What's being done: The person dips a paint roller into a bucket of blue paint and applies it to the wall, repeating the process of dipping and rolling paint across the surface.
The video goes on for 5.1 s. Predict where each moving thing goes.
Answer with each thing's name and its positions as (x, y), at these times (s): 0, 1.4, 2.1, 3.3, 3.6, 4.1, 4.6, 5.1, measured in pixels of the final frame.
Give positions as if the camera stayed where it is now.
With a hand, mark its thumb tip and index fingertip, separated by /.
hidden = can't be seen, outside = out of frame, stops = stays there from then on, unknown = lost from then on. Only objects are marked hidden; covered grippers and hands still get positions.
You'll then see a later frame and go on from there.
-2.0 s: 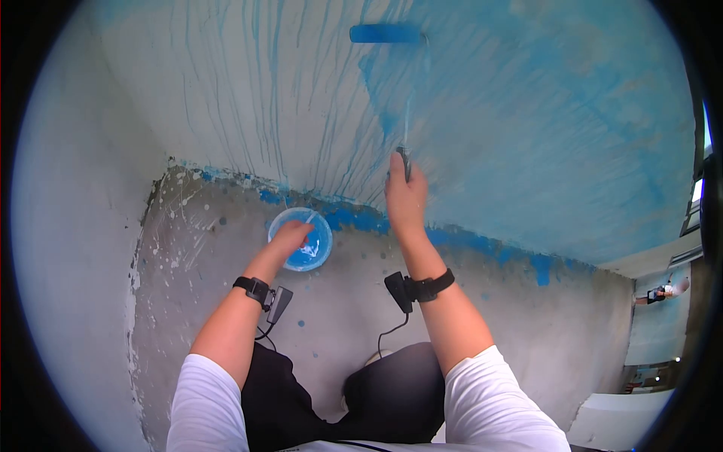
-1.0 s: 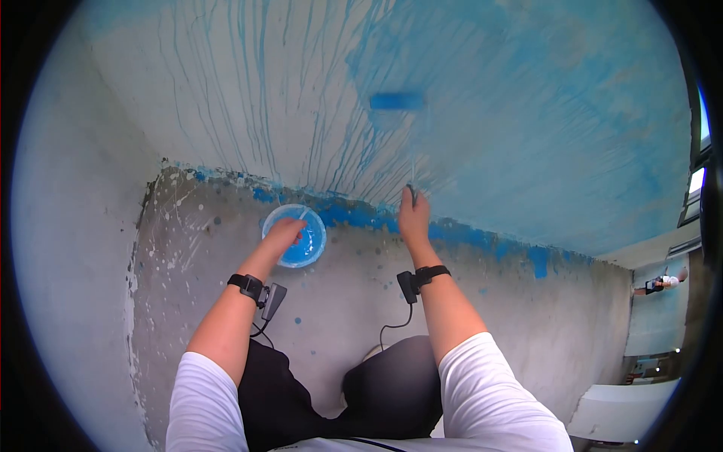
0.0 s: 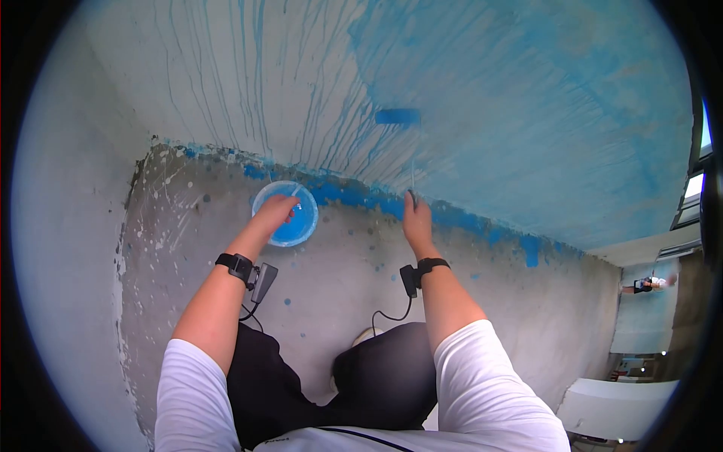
blue paint roller: (413, 151) (421, 148) (423, 114) (434, 175) (416, 139) (448, 190) (424, 155) (464, 188)
right hand: (408, 194)/(408, 201) (418, 190)/(425, 191) (416, 164)/(419, 167) (432, 212)/(436, 219) (416, 183)/(421, 189) (446, 222)/(451, 228) (439, 196)/(446, 204) (475, 220)/(483, 228)

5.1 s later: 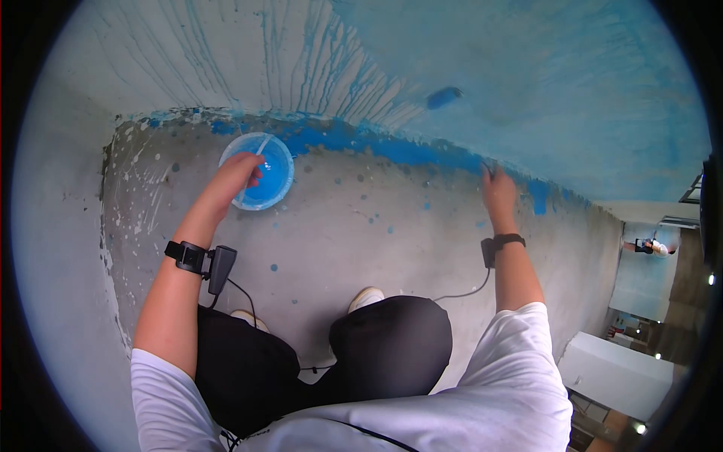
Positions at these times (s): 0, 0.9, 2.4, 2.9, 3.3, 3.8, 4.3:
blue paint roller: (469, 127) (471, 119) (461, 136) (438, 137) (410, 146) (411, 148) (363, 155)
left hand: (260, 158)/(262, 168) (260, 159)/(263, 170) (256, 161)/(259, 173) (258, 159)/(260, 171) (261, 161)/(263, 171) (258, 163)/(260, 173) (245, 147)/(251, 155)
right hand: (482, 166)/(492, 174) (465, 166)/(465, 179) (470, 171)/(466, 188) (453, 165)/(454, 184) (423, 156)/(425, 169) (422, 158)/(425, 171) (396, 182)/(409, 195)

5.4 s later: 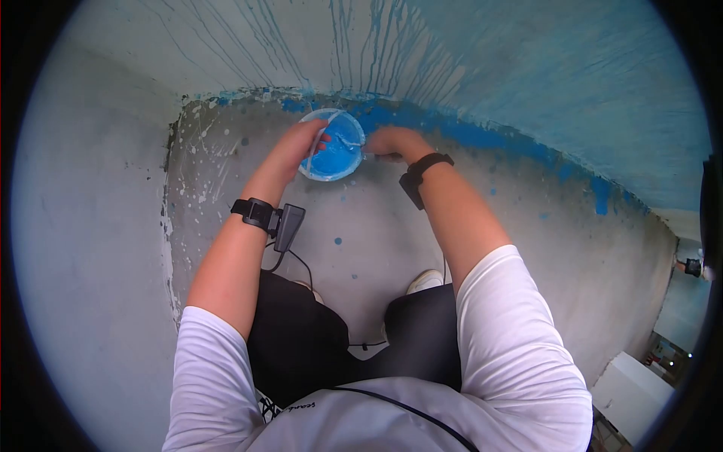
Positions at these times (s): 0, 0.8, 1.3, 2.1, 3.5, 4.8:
blue paint roller: (347, 142) (346, 132) (366, 137) (360, 135) (483, 100) (507, 118)
right hand: (369, 151)/(384, 157) (387, 138)/(397, 132) (399, 143)/(409, 155) (400, 145)/(417, 151) (488, 142)/(493, 147) (522, 157)/(528, 159)

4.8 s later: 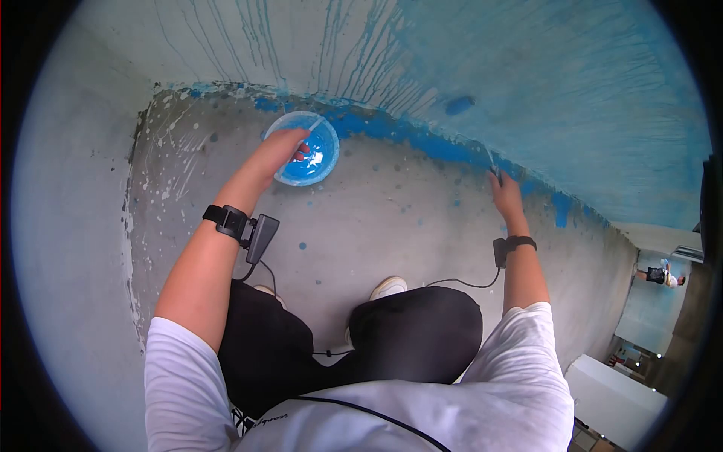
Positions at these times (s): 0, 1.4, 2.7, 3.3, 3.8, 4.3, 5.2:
blue paint roller: (480, 136) (425, 108) (441, 130) (471, 146) (423, 130) (487, 153) (483, 116)
clear plastic bucket of blue paint: (302, 148) (302, 150) (305, 149) (311, 148) (317, 149) (316, 148) (301, 147)
right hand: (491, 173)/(496, 175) (450, 145)/(461, 145) (462, 159)/(471, 161) (484, 170)/(492, 173) (447, 154)/(456, 154) (496, 181)/(503, 185) (473, 164)/(469, 177)

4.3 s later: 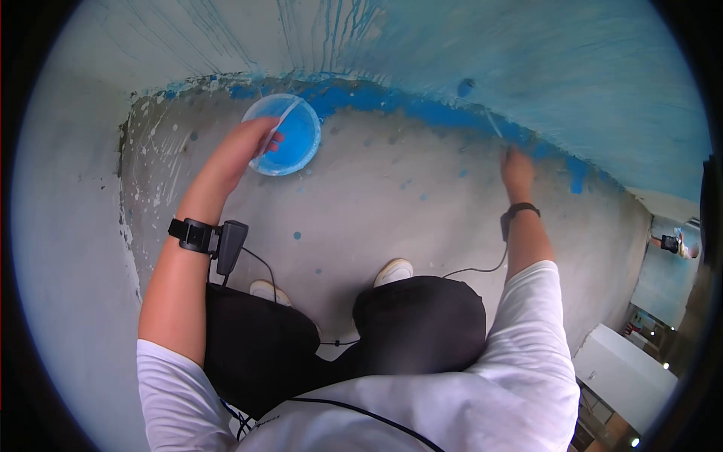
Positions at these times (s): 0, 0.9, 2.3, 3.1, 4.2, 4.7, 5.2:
blue paint roller: (489, 118) (478, 75) (416, 66) outside outside (377, 43) (332, 109)
clear plastic bucket of blue paint: (282, 134) (264, 137) stops
left hand: (271, 119)/(282, 129) (272, 118)/(280, 134) (272, 122)/(280, 136) (271, 117)/(278, 130) (269, 119)/(276, 130) (264, 118)/(269, 130) (245, 110)/(256, 115)
right hand: (502, 149)/(511, 152) (472, 133)/(469, 147) (447, 111)/(462, 113) outside/(334, 7) (338, 47)/(357, 40) (393, 89)/(404, 90) (369, 129)/(381, 150)

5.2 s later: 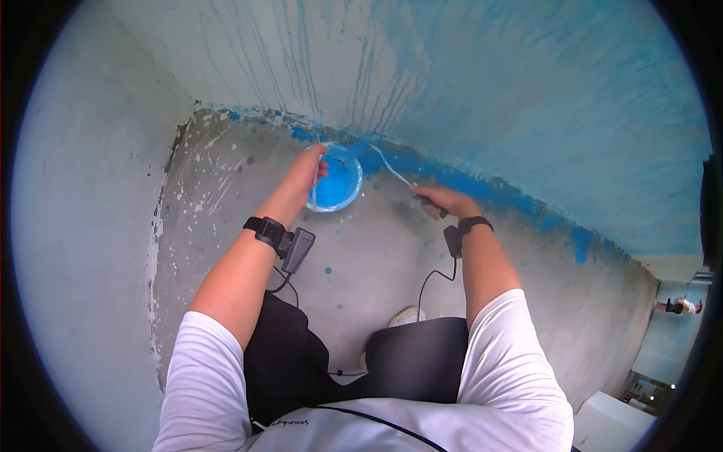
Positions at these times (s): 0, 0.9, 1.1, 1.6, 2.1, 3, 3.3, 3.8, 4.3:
blue paint roller: (386, 165) (348, 180) (348, 181) (348, 181) (355, 182) (368, 183) (371, 185) (381, 165) (437, 83)
clear plastic bucket of blue paint: (330, 177) (333, 177) (333, 177) (345, 182) (331, 165) (342, 178) (342, 179) (334, 176) (331, 176)
right hand: (414, 186)/(420, 204) (374, 194)/(380, 201) (375, 194)/(379, 201) (365, 190)/(364, 188) (359, 178)/(361, 178) (389, 188)/(392, 202) (396, 190)/(398, 203) (419, 187)/(426, 194) (450, 133)/(458, 139)

